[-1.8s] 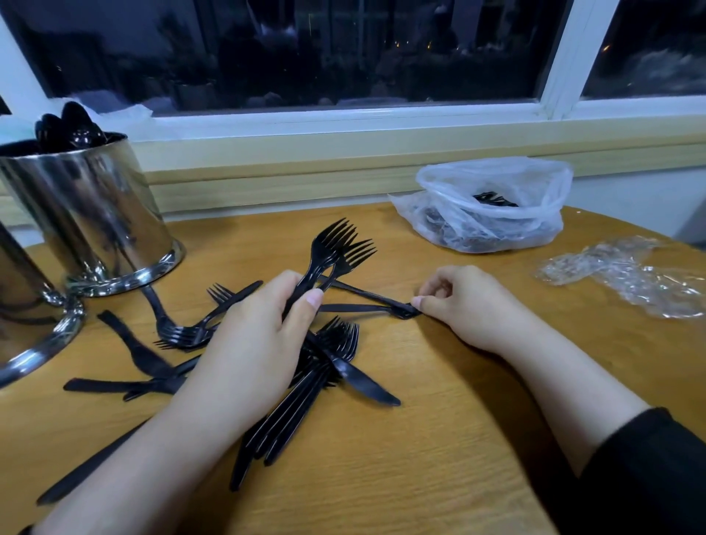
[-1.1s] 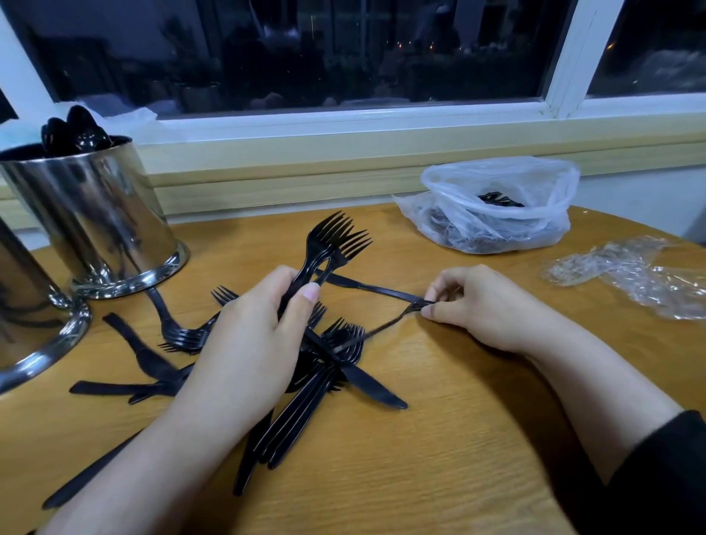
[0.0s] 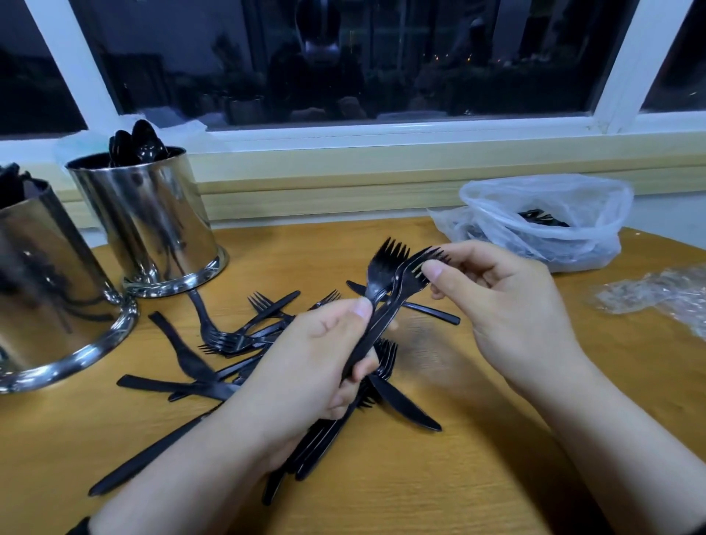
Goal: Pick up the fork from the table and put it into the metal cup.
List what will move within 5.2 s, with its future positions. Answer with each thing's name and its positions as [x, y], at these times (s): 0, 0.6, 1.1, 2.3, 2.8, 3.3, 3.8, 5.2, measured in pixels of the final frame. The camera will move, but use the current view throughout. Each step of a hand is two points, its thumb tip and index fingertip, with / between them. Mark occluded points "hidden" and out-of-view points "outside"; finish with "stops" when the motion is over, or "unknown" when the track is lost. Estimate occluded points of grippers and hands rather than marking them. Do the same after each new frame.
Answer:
bunch of black plastic forks: [381, 292] [386, 303] [221, 214] outside outside hidden hidden hidden
bunch of black plastic forks: hidden hidden hidden hidden hidden hidden [218, 329] [174, 315]
black plastic fork: hidden hidden hidden hidden hidden hidden [257, 321] [229, 285]
left hand: [364, 297]/[398, 329] [389, 322]/[399, 338] [227, 252]/[260, 264] outside outside [217, 312]/[220, 292] [228, 307]/[214, 321] [156, 287]/[186, 282]
right hand: [427, 269]/[422, 268] [412, 273]/[406, 291] [269, 183]/[254, 172] outside [163, 265]/[164, 292] [298, 291]/[292, 291] [257, 327]/[256, 319] [224, 281]/[222, 282]

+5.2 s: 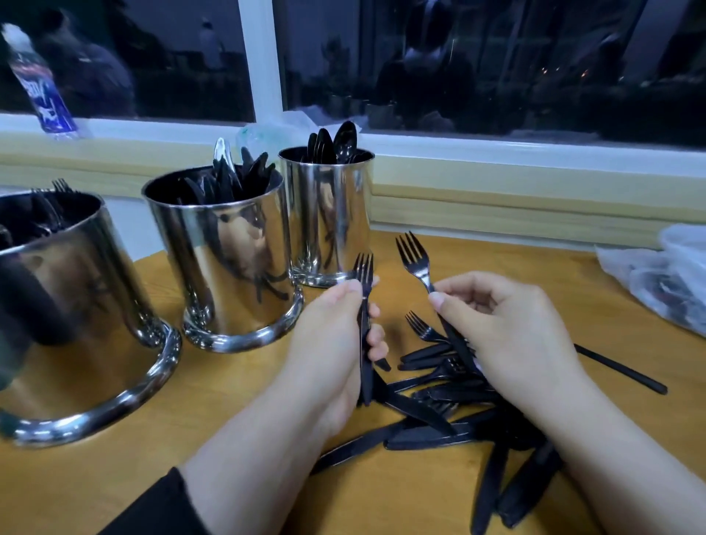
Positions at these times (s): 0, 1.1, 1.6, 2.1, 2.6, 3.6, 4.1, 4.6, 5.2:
bunch of black plastic forks: [364, 314] [375, 310] [379, 310] [380, 306] [411, 287] [513, 314] [496, 299] [489, 285] [548, 350]
black plastic fork: [439, 339] [438, 339] [439, 343] [468, 278] hidden hidden hidden hidden hidden
small stack of black plastic forks: hidden hidden hidden [533, 474] [533, 474] [575, 470] [629, 393] [668, 336] [625, 371]
black plastic knife: [604, 458] [604, 458] [604, 458] [604, 458] [604, 458] [604, 458] [685, 425] outside outside
left hand: [354, 284]/[378, 285] [380, 289]/[401, 289] [384, 287]/[405, 288] [388, 284]/[412, 283] [417, 283]/[430, 306] [516, 325]/[502, 351] [492, 326]/[519, 316] [487, 304]/[514, 301] [554, 338]/[569, 403]
right hand: [432, 294]/[431, 295] [431, 333]/[433, 331] [442, 333]/[428, 319] [474, 265]/[470, 273] [460, 285]/[466, 303] [573, 401]/[594, 410] [619, 311]/[623, 325] [685, 270]/[689, 277] [575, 302]/[588, 310]

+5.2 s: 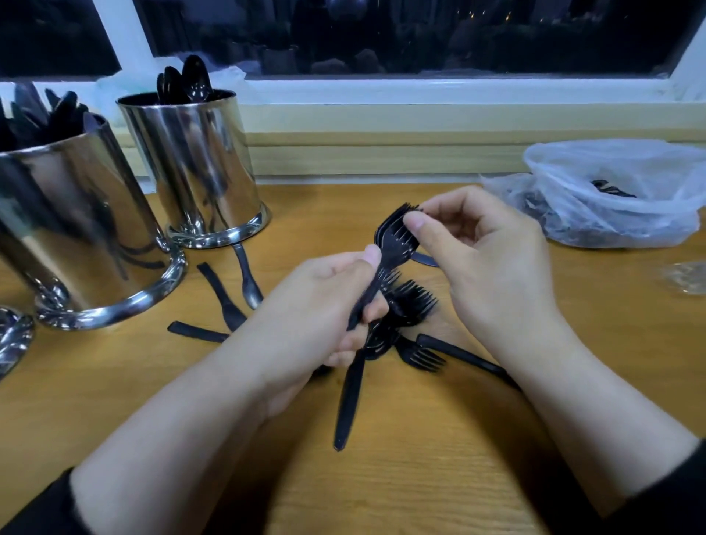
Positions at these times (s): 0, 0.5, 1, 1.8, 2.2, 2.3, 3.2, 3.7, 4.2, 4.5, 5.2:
bunch of black plastic forks: [381, 265] [323, 228] [326, 234] [348, 246] [327, 229] [328, 228] [332, 234] [329, 228] [356, 253] [348, 253] [342, 242]
black plastic fork: [353, 381] [353, 381] [356, 374] [358, 280] [320, 234] hidden hidden hidden hidden hidden hidden
black plastic fork: hidden [320, 370] [320, 370] [320, 370] [320, 370] [320, 370] [335, 369] [337, 324] [369, 264] hidden hidden
left hand: [385, 252]/[389, 308] [331, 233]/[337, 258] [333, 232]/[342, 260] [357, 255]/[370, 281] [344, 243]/[324, 286] [338, 240]/[332, 271] [343, 245]/[327, 280] [340, 242]/[332, 272] [379, 261]/[370, 299] [372, 277]/[361, 293] [364, 262]/[357, 278]
right hand: [407, 216]/[414, 221] [385, 311]/[401, 309] [371, 332]/[349, 311] [390, 248]/[399, 240] [390, 272]/[404, 279] [375, 310]/[380, 307] [383, 358]/[385, 332] [391, 279]/[402, 288] [404, 244]/[421, 259] [410, 306]/[430, 304] [402, 348]/[417, 327]

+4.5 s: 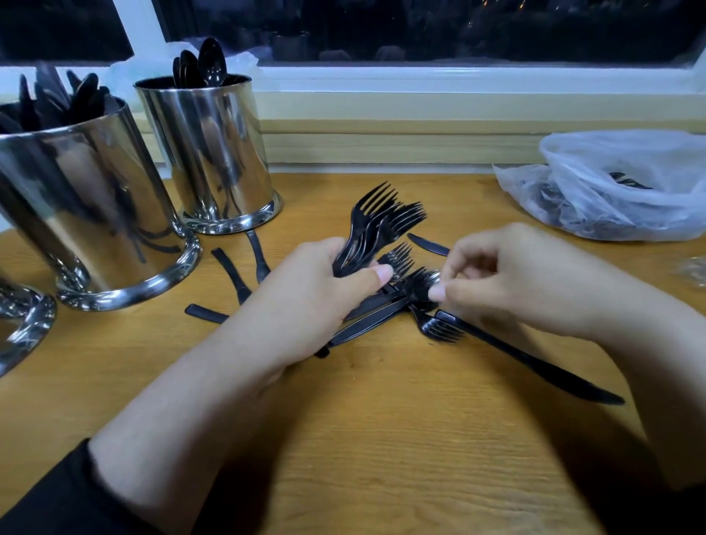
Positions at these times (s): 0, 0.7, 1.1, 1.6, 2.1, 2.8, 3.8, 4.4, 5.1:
bunch of black plastic forks: [366, 237] [361, 226] [350, 213] [338, 204] [383, 223] [401, 234] hidden outside hidden
black plastic fork: hidden [407, 310] [406, 286] [425, 234] [398, 239] hidden hidden hidden hidden
left hand: [389, 263]/[376, 279] [381, 247]/[373, 264] [370, 236]/[364, 254] [362, 228]/[359, 235] [412, 245]/[402, 279] [412, 297]/[394, 287] outside outside [369, 231]/[365, 236]
right hand: [426, 292]/[445, 291] [415, 334]/[430, 314] [444, 255]/[437, 259] [466, 187]/[455, 163] [418, 209]/[431, 163] [395, 199]/[412, 237] outside outside [435, 223]/[433, 230]

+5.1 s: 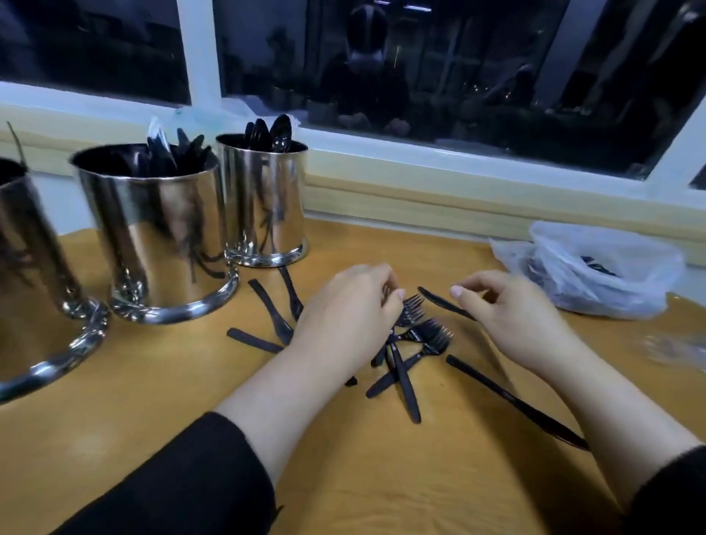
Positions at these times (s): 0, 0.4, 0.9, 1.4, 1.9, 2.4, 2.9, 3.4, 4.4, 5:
bunch of black plastic forks: [406, 359] [406, 359] [412, 346] [451, 302] [427, 312] [337, 236] [315, 240] [332, 244] [318, 241] [352, 263]
black plastic fork: [403, 375] [403, 375] [403, 375] [403, 375] [403, 375] [403, 375] [377, 345] [384, 291] hidden hidden
black plastic fork: hidden hidden [318, 401] [318, 401] [318, 401] [318, 401] [318, 401] [318, 401] [307, 401] [355, 345]
left hand: [404, 285]/[397, 287] [386, 291]/[383, 293] [392, 289]/[392, 295] [399, 285]/[398, 287] [417, 299]/[428, 319] [342, 244]/[357, 257] [323, 251]/[334, 274] [339, 260]/[350, 272] [323, 251]/[314, 282] [354, 280]/[347, 307]
right hand: [453, 284]/[449, 289] [423, 323]/[428, 304] [437, 310]/[441, 310] [485, 266]/[486, 271] [445, 277]/[449, 274] [444, 271]/[441, 265] [362, 321]/[366, 299] [391, 278]/[390, 273] [350, 382]/[376, 383] [395, 289]/[402, 304]

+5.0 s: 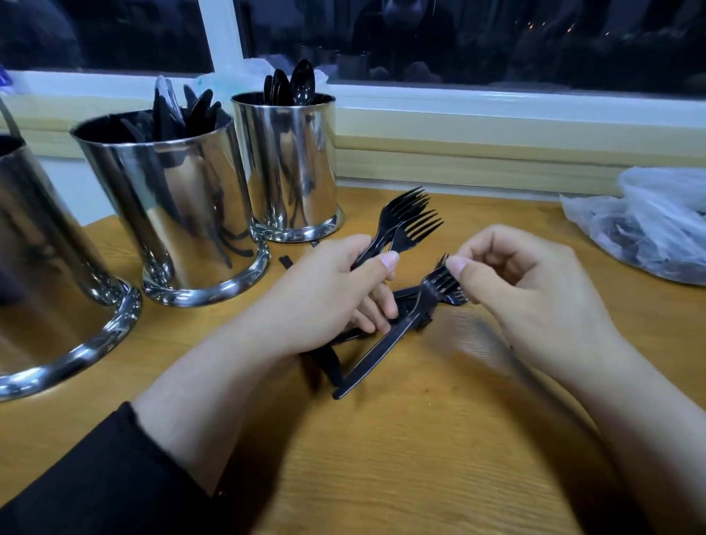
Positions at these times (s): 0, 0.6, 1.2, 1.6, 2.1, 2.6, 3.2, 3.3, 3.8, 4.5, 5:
bunch of black plastic forks: [392, 232] [393, 240] [371, 225] [385, 226] [404, 244] [395, 240] [384, 234] [383, 228] [396, 237] [387, 236] [382, 231]
black plastic fork: [373, 327] [373, 327] [374, 331] [406, 282] hidden hidden hidden hidden hidden hidden hidden
black plastic fork: [432, 293] [432, 293] [432, 293] [432, 293] [432, 293] [440, 264] [537, 250] [527, 260] [407, 242] hidden hidden
black plastic fork: hidden hidden hidden hidden [438, 300] [438, 300] [438, 300] [438, 300] [438, 300] [435, 285] [432, 288]
left hand: [395, 253]/[388, 286] [403, 259]/[396, 282] [383, 245]/[361, 274] [392, 247]/[398, 272] [417, 267]/[417, 287] [403, 257]/[408, 281] [398, 249]/[407, 272] [398, 244]/[404, 268] [416, 259]/[419, 273] [406, 253]/[408, 269] [401, 250]/[403, 264]
right hand: [448, 262]/[457, 281] [456, 240]/[455, 251] [405, 320]/[398, 314] [441, 268]/[432, 261] [477, 247]/[467, 233] [439, 263]/[424, 241] [543, 182]/[534, 188] [527, 198]/[519, 205] [491, 219]/[491, 241] [462, 254]/[479, 272] [454, 254]/[476, 258]

